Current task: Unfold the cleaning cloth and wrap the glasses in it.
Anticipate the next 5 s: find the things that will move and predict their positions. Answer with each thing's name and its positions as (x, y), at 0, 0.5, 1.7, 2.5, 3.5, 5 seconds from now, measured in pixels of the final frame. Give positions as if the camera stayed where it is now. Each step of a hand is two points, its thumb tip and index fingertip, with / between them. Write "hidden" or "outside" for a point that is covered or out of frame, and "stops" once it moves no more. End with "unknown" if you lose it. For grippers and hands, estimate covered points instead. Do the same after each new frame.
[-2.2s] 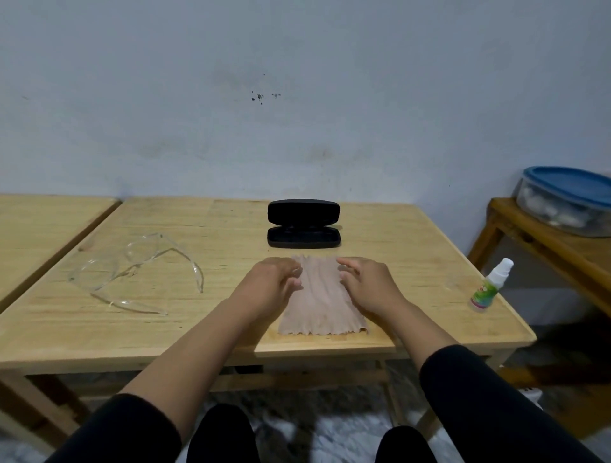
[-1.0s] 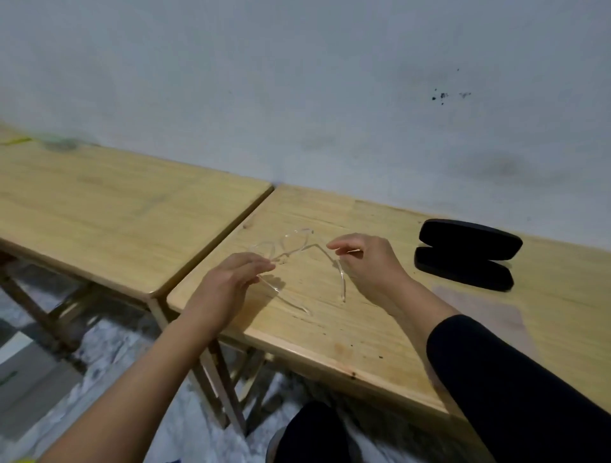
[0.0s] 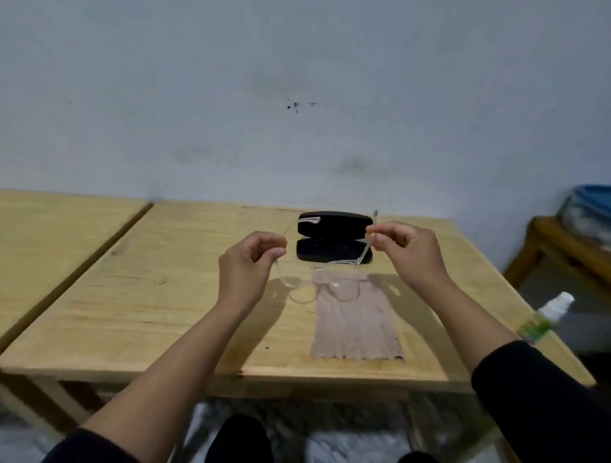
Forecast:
clear-framed eyeglasses: (323, 260) (353, 298) stops
pinkish-beige cleaning cloth: (354, 317) (354, 317) (359, 317) (356, 296) (353, 291) (353, 308)
left hand: (281, 249)/(284, 242) (321, 276)/(327, 268) (326, 339)/(328, 332) (330, 286)/(322, 282) (319, 265)/(321, 269) (328, 285)/(334, 281)
right hand: (373, 235)/(367, 229) (408, 267)/(404, 262) (393, 342)/(388, 335) (393, 299)/(394, 290) (384, 274)/(383, 275) (377, 299)/(373, 291)

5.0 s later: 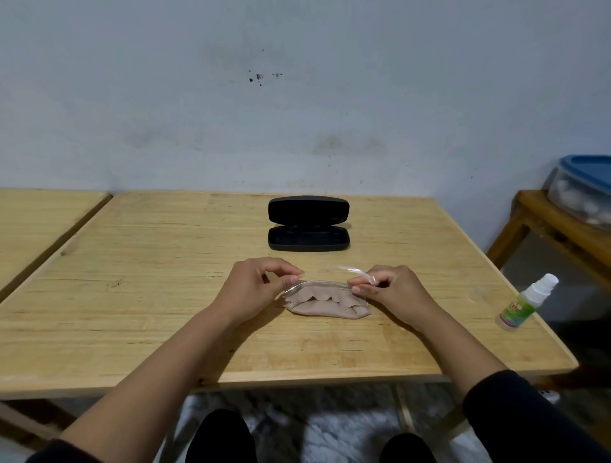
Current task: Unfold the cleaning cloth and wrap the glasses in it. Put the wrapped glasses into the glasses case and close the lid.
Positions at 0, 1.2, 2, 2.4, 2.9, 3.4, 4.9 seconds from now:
clear-framed eyeglasses: (327, 288) (311, 220) (307, 229) (308, 230) (308, 230) (308, 230) hidden
pinkish-beige cleaning cloth: (326, 301) (311, 229) (307, 236) (307, 235) (307, 235) (307, 235) hidden
black glasses case: (308, 223) (308, 223) (308, 223) (309, 224) (309, 225) (308, 229) (296, 192)
left hand: (297, 277)/(303, 273) (284, 216)/(286, 209) (282, 228)/(286, 219) (283, 247)/(264, 219) (280, 245)/(268, 223) (278, 243)/(261, 218) (270, 195)/(263, 182)
right hand: (352, 289)/(347, 281) (337, 218)/(333, 213) (331, 227)/(327, 218) (353, 205)/(352, 202) (344, 201)/(341, 201) (344, 214)/(340, 208) (319, 197)/(325, 183)

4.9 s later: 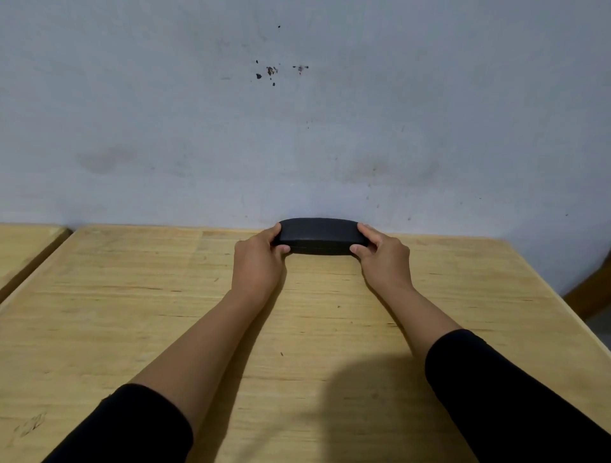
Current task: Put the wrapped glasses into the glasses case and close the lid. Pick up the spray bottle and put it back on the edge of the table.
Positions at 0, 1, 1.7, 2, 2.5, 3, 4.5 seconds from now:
black glasses case: (320, 236) (328, 245) stops
left hand: (284, 240)/(274, 219) (335, 241)/(313, 218) outside outside/(608, 455) outside outside outside
right hand: (353, 244)/(361, 221) (406, 268)/(419, 231) outside outside outside outside outside

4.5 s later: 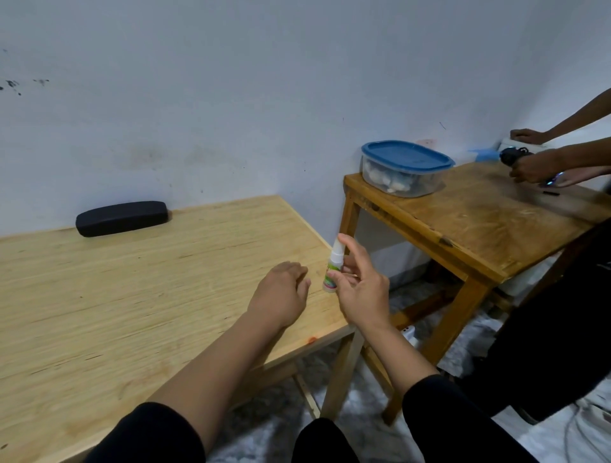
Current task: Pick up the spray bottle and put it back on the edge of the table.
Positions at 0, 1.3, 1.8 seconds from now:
small spray bottle with green label: (334, 265) (179, 198) (171, 191)
clear plastic bottle cap: (339, 246) (180, 181) (171, 177)
left hand: (309, 275)/(305, 261) (145, 251)/(135, 239) (144, 252)/(136, 239)
right hand: (334, 274)/(339, 236) (182, 202)/(178, 172) (174, 195)/(168, 168)

